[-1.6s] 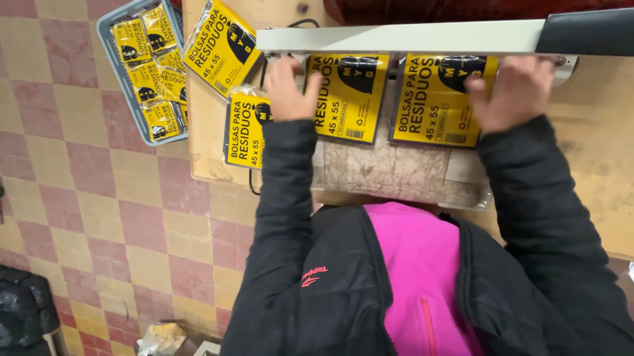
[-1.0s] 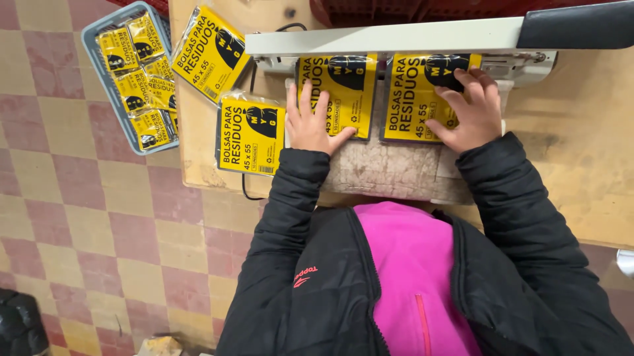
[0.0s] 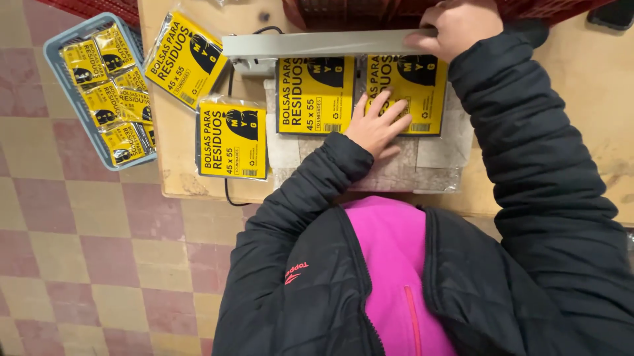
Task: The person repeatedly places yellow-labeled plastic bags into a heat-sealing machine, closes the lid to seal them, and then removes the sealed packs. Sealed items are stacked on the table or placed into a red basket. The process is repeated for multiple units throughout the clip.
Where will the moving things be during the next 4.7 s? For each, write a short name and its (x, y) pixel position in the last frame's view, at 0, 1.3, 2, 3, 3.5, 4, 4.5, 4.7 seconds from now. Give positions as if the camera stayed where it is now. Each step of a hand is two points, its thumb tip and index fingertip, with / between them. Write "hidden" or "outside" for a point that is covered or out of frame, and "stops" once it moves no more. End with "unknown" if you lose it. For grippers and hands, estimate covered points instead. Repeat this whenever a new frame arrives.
white heat sealer arm with black handle: (381, 43) (391, 45) (378, 41) (379, 37) (392, 25) (365, 57) stops
yellow pack of trash bags: (315, 95) (315, 95) (315, 95) (320, 91) (320, 79) (327, 91) (335, 133) (382, 142)
yellow pack of trash bags: (404, 96) (409, 93) (409, 93) (409, 93) (409, 93) (405, 60) (390, 127) (392, 145)
left hand: (396, 149)/(408, 116) (301, 110)/(291, 122) (297, 103)/(273, 91) (314, 94)/(277, 71) (314, 79)/(278, 58) (303, 72)/(292, 71) (331, 115)/(326, 96) (353, 124)/(357, 106)
right hand: (410, 41)/(432, 29) (430, 45)/(442, 30) (416, 36)/(429, 23) (414, 37)/(432, 17) outside/(459, 7) (428, 47)/(451, 30) (422, 115)/(425, 94) (424, 125)/(432, 101)

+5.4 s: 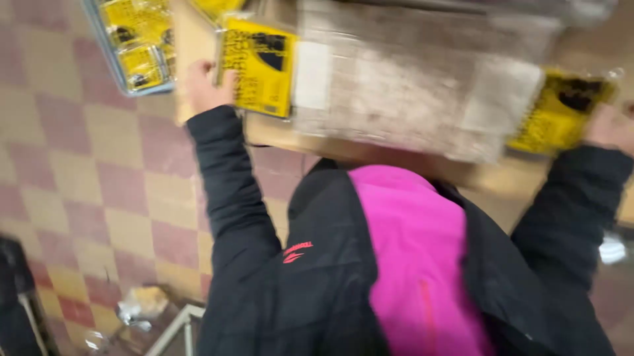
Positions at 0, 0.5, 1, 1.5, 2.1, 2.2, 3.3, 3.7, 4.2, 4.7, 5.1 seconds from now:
yellow pack of trash bags: (258, 69) (269, 82) (278, 79) (277, 79) (265, 69) (285, 68) (361, 41) (364, 38) (356, 36) (351, 36) (358, 32)
yellow pack of trash bags: hidden hidden hidden (277, 88) (303, 49) (374, 63) (469, 54) (470, 87) (454, 55) (449, 48) (452, 49)
left hand: (230, 73)/(208, 65) (251, 64)/(227, 62) (262, 58)/(246, 42) (246, 66)/(233, 57) (215, 45)/(221, 40) (245, 45)/(249, 46) outside (418, 46)/(421, 47) (406, 67)/(396, 27) (423, 76)/(429, 34) (426, 77)/(432, 36)
right hand: (582, 100)/(599, 89) (296, 126)/(281, 102) (303, 119)/(294, 103) (318, 53)/(311, 37) (344, 42)/(340, 37) (425, 52)/(422, 48) (516, 24)/(539, 11) (516, 72)/(533, 63) (508, 6)/(513, 5) (504, 5)/(508, 6) (527, 2)/(524, 8)

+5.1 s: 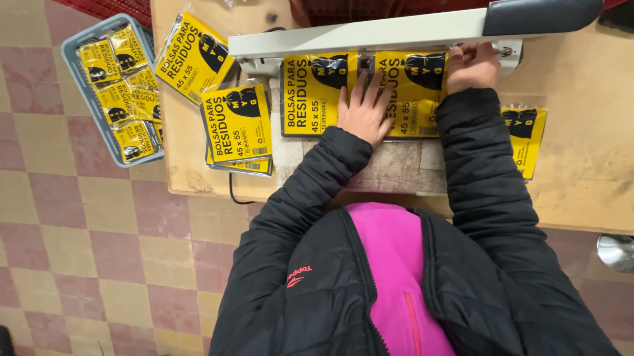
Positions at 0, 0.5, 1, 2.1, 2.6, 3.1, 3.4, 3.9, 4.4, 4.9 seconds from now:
white heat sealer arm with black handle: (413, 29) (413, 29) (380, 41) (382, 45) (391, 49) (378, 49) (370, 49) (371, 47) (379, 43) (380, 18)
yellow pack of trash bags: (409, 94) (414, 88) (409, 95) (401, 100) (401, 100) (401, 100) (401, 100) (401, 100) (401, 100) (411, 71)
yellow pack of trash bags: (237, 124) (237, 124) (237, 124) (237, 124) (237, 127) (215, 130) stops
left hand: (391, 120)/(389, 86) (392, 117)/(392, 85) (391, 138)/(397, 105) (376, 153)/(376, 128) (235, 119)/(198, 112) (302, 105)/(268, 90) (304, 105)/(271, 90) (304, 103)/(271, 87) (305, 95)/(274, 84) (300, 98)/(285, 87)
right hand: (474, 42)/(473, 47) (477, 38)/(487, 42) (415, 33)/(439, 22) (419, 48)/(438, 33) (436, 49)/(442, 37) unknown

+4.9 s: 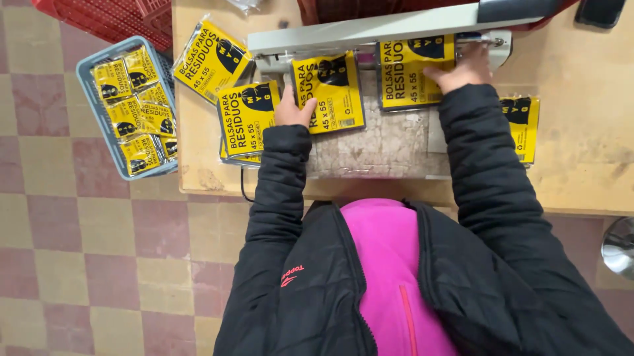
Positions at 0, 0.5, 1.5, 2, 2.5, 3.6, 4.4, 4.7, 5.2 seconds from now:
yellow pack of trash bags: (328, 92) (328, 98) (483, 131) hidden hidden hidden hidden hidden hidden
yellow pack of trash bags: (417, 71) (421, 107) (487, 124) (498, 132) stops
yellow pack of trash bags: (249, 119) (249, 119) (249, 119) (237, 140) (226, 134) (328, 111) (317, 93) stops
yellow pack of trash bags: hidden hidden hidden hidden (253, 135) (397, 107) (398, 93) (395, 97) (394, 99)
left hand: (314, 99)/(299, 89) (308, 110)/(300, 98) (249, 135)/(237, 130) (236, 134)/(218, 138) (235, 128)/(218, 108) (291, 79)/(292, 81) (278, 57)/(273, 63) (281, 59)/(277, 63) (282, 63)/(277, 68)
right hand: (431, 66)/(465, 46) (437, 107)/(443, 82) (488, 132)/(520, 116) (282, 184)/(264, 163) (268, 166)/(254, 153) (433, 72)/(427, 71) (435, 49)/(435, 43) (437, 48)/(437, 41) (442, 48)/(440, 48)

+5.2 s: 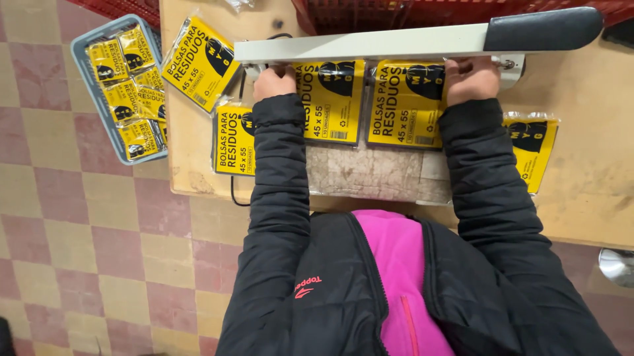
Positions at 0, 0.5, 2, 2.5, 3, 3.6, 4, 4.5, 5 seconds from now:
white heat sealer arm with black handle: (418, 41) (408, 36) hidden hidden (407, 54) (392, 65) (394, 40) stops
yellow pack of trash bags: (328, 101) (321, 97) (320, 124) (320, 124) (320, 124) (320, 124) (320, 124) (320, 124) (338, 97)
yellow pack of trash bags: (408, 104) (416, 121) (416, 121) (416, 121) (416, 121) (416, 121) (416, 121) (446, 107) (533, 172)
yellow pack of trash bags: (238, 139) (238, 139) (251, 160) (240, 165) (253, 152) (228, 153) (327, 151) (329, 166) (305, 142)
yellow pack of trash bags: hidden hidden hidden hidden hidden (231, 160) (329, 157) (333, 173) (318, 157)
left hand: (289, 65)/(284, 68) (308, 79)/(298, 85) (221, 195)/(213, 205) (228, 185)/(207, 189) (237, 169)/(213, 161) (216, 175)/(206, 165) (299, 167)/(299, 134) (295, 172)/(304, 148) (277, 154)/(288, 135)
right hand: (467, 51)/(465, 50) (446, 44)/(456, 37) unknown

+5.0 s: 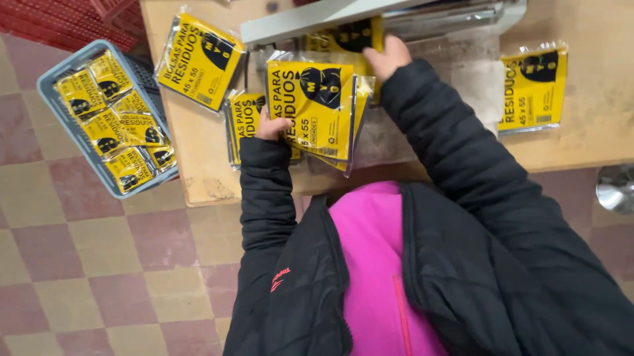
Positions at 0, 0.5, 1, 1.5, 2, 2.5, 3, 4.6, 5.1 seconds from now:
yellow pack of trash bags: (345, 44) (382, 35) (527, 70) (532, 70) (532, 70) (532, 70) (532, 70) hidden hidden
yellow pack of trash bags: (311, 107) (410, 98) (443, 65) (415, 106) (335, 78) (326, 35) (332, 23) (330, 33) (330, 33)
yellow pack of trash bags: (327, 119) (359, 111) (356, 97) (394, 82) (415, 74) (404, 36) (406, 41) (416, 36) (416, 36)
left hand: (286, 121)/(294, 102) (326, 118)/(338, 100) (325, 107)/(331, 93) (350, 101)/(353, 89) (288, 47)/(290, 46) (272, 23)/(264, 35) (278, 26)/(269, 38) (202, 84)/(198, 98) (253, 79)/(227, 82)
right hand: (366, 48)/(371, 43) (391, 64)/(398, 47) (543, 77)/(557, 58) (418, 89)/(412, 79) (449, 35)/(447, 40) outside outside (418, 6)/outside unknown

